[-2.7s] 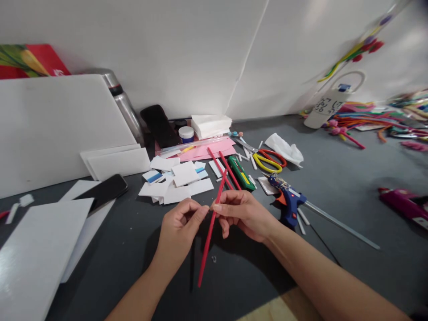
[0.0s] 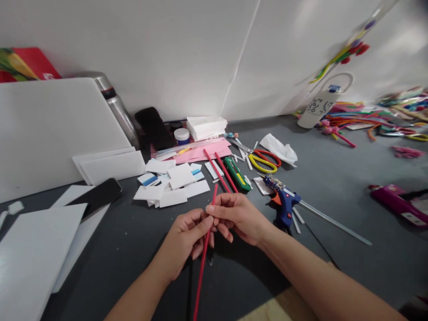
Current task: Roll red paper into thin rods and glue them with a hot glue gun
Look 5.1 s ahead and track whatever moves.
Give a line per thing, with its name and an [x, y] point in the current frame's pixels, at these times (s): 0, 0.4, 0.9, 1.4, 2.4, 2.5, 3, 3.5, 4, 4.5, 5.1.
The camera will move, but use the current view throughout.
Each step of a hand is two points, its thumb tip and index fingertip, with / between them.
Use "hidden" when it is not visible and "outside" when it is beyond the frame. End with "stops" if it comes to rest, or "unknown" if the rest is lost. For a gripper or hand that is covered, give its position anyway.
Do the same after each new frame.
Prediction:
red paper rod: [205, 248] [206, 247] [206, 243] [211, 227] [210, 225] [210, 225] [212, 222] [210, 222] [211, 221] [211, 219] [213, 215]
left hand: [214, 215]/[218, 227] [211, 217]/[215, 229] [212, 215]/[212, 228] [212, 216]/[216, 231] [210, 214]/[214, 229] [213, 215]/[214, 228] [209, 215]/[209, 226] [211, 217]/[209, 227] [211, 217]/[208, 223] [209, 216]/[207, 222] [198, 206]/[201, 215]
right hand: [209, 207]/[215, 215] [209, 207]/[214, 216] [212, 201]/[218, 210] [220, 188]/[222, 199] [210, 208]/[214, 213] [210, 209]/[213, 214] [211, 206]/[215, 211] [210, 208]/[212, 214] [212, 204]/[215, 210] [211, 204]/[216, 211] [216, 198]/[218, 205]

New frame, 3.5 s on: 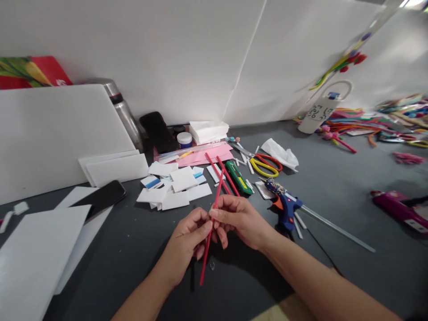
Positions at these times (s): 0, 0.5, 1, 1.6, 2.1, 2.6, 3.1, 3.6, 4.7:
red paper rod: [212, 226] [214, 224] [213, 222] [215, 218] [190, 202] [173, 201] [162, 198] [127, 184] [124, 165]
left hand: [214, 220]/[212, 230] [213, 220]/[210, 227] [212, 219]/[209, 225] [201, 209]/[203, 218] [192, 203]/[191, 208] [177, 201]/[170, 194] [164, 198]/[158, 192] [128, 185]/[118, 177] [130, 170]/[115, 160]
right hand: [213, 212]/[214, 217] [215, 207]/[218, 214] [214, 208]/[218, 214] [219, 201]/[221, 208] [230, 189]/[221, 185] [191, 280]/[201, 220] [200, 298]/[194, 236] [182, 299]/[182, 236] unknown

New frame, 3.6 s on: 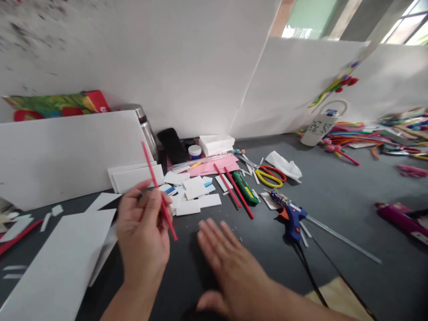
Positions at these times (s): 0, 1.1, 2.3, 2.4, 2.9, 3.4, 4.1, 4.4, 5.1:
red paper rod: [158, 190] [160, 175] [187, 197] [188, 197] [203, 203] stops
left hand: [161, 191]/[151, 185] [164, 179]/[152, 171] [188, 200]/[182, 195] [189, 201]/[183, 195] [204, 206]/[200, 200] stops

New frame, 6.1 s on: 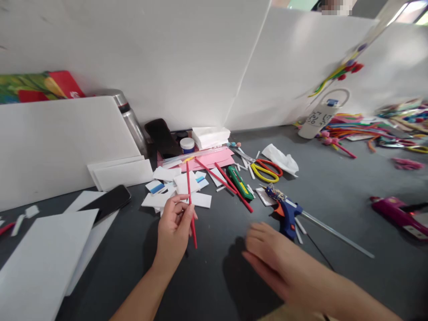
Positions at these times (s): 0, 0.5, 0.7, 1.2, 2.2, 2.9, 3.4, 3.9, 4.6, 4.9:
red paper rod: [191, 204] [201, 212] [200, 206] [217, 189] [231, 186] stops
large white foam sheet: [45, 263] [45, 263] [45, 263] [45, 263] [45, 263] [27, 295] [189, 285] [208, 279] [201, 271] [201, 269]
left hand: [193, 205]/[189, 198] [206, 213]/[195, 200] [209, 216]/[198, 201] [207, 214]/[200, 200] [139, 182]/[127, 167] [65, 197]/[45, 216] [171, 221]/[170, 220] [167, 211]/[172, 207] [171, 214]/[178, 205] [171, 209]/[178, 195]

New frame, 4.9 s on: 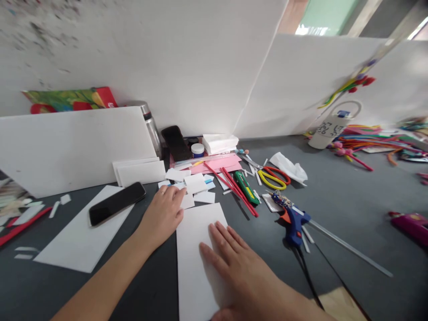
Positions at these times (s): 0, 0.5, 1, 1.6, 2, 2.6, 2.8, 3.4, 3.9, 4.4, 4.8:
large white foam sheet: [207, 262] [202, 256] [201, 251] stops
small white foam rectangle: [187, 202] [192, 198] [202, 215] [209, 224] [210, 228] [207, 232] [230, 241] [294, 252] [205, 214] [198, 213] [197, 209]
blue hot glue gun: [294, 219] [294, 219] [294, 219] [294, 219] [292, 214] [296, 218] [300, 218] [317, 218] [294, 199] [321, 229] [281, 194]
left hand: [181, 206]/[188, 194] [191, 200]/[188, 203] [202, 212]/[198, 218] [207, 219]/[204, 228] [209, 221]/[205, 230] [207, 223]/[201, 233] [226, 241]/[224, 248] [290, 259]/[291, 234] [209, 210]/[208, 214] [189, 210]/[198, 205] [191, 210]/[199, 201]
right hand: outside/[202, 246] outside/[199, 243] [222, 238]/[217, 232] [221, 214]/[222, 230] [283, 221]/[303, 240] [289, 227]/[304, 244] [293, 228]/[303, 240] [308, 227]/[314, 233] [281, 214]/[274, 211] [294, 227]/[296, 225] [261, 194]/[261, 204]

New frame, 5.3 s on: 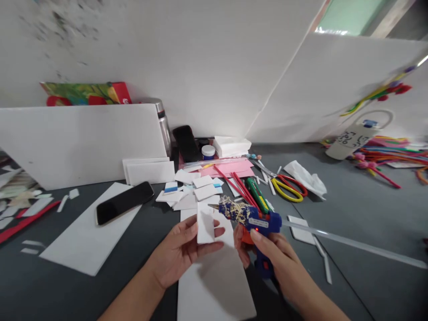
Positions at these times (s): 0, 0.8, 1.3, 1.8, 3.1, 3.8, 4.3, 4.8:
small white foam rectangle: [205, 224] [210, 227] [209, 227] [209, 226] [203, 218] [200, 215] [210, 228] [212, 229]
blue hot glue gun: [259, 225] [261, 223] [261, 224] [259, 225] [251, 237] [258, 237] [267, 228] [267, 228]
left hand: [200, 224]/[212, 217] [205, 228]/[215, 222] [205, 228]/[216, 223] [204, 226]/[215, 222] [198, 222]/[202, 215] [195, 218]/[199, 210] [205, 230]/[213, 220] [207, 234]/[215, 222]
right hand: [250, 230]/[242, 252] [252, 226]/[249, 258] [250, 227]/[250, 259] [248, 230]/[251, 266] [243, 245]/[250, 276] [249, 246]/[249, 268] [254, 234]/[248, 256] [253, 233]/[250, 259]

